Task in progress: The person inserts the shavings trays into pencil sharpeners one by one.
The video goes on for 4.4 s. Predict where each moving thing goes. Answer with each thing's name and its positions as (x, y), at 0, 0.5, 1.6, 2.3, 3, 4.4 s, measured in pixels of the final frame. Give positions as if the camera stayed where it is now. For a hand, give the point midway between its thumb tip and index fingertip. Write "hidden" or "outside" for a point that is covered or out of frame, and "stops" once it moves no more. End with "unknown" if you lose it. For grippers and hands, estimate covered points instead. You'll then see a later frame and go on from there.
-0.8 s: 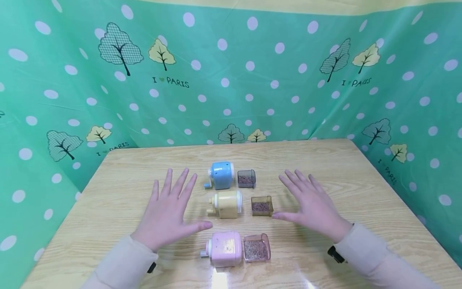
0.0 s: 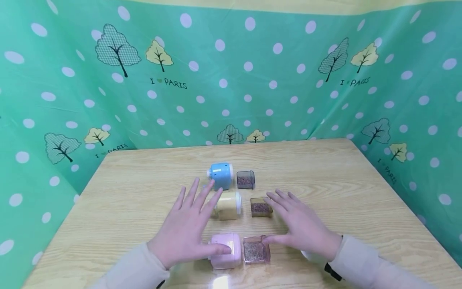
left hand: (222, 220) (233, 237) (239, 247) (239, 250) (238, 252) (235, 254)
right hand: (262, 219) (256, 238) (259, 246) (258, 248) (259, 250) (254, 255)

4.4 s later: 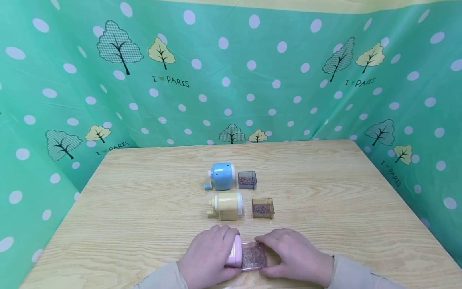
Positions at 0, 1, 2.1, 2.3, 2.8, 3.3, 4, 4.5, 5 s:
right hand: (255, 257) (250, 255) (251, 254) (252, 255) (250, 255) (248, 255) (246, 256) stops

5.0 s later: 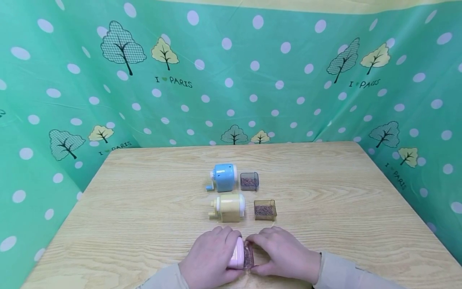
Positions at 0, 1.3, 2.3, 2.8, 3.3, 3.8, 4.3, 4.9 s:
right hand: (246, 258) (242, 257) (240, 259) (239, 259) (237, 260) (237, 260) (237, 259) (243, 242)

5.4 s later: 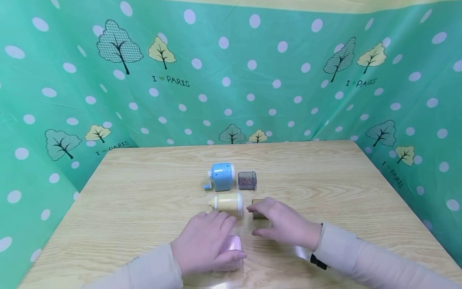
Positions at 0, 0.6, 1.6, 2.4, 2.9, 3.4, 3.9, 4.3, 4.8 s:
left hand: (236, 238) (235, 222) (232, 203) (231, 209) stops
right hand: (248, 223) (258, 209) (265, 210) (266, 211) (265, 211) (265, 211) (263, 211) (262, 212) (260, 214)

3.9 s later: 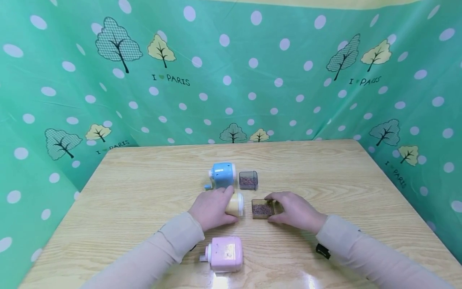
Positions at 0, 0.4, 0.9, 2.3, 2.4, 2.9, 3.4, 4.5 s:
clear amber shavings tray: (263, 209) (260, 210) (259, 211) (250, 211) stops
right hand: (265, 211) (263, 213) (261, 214) (250, 214) (249, 214) (247, 214) (246, 211) (250, 213)

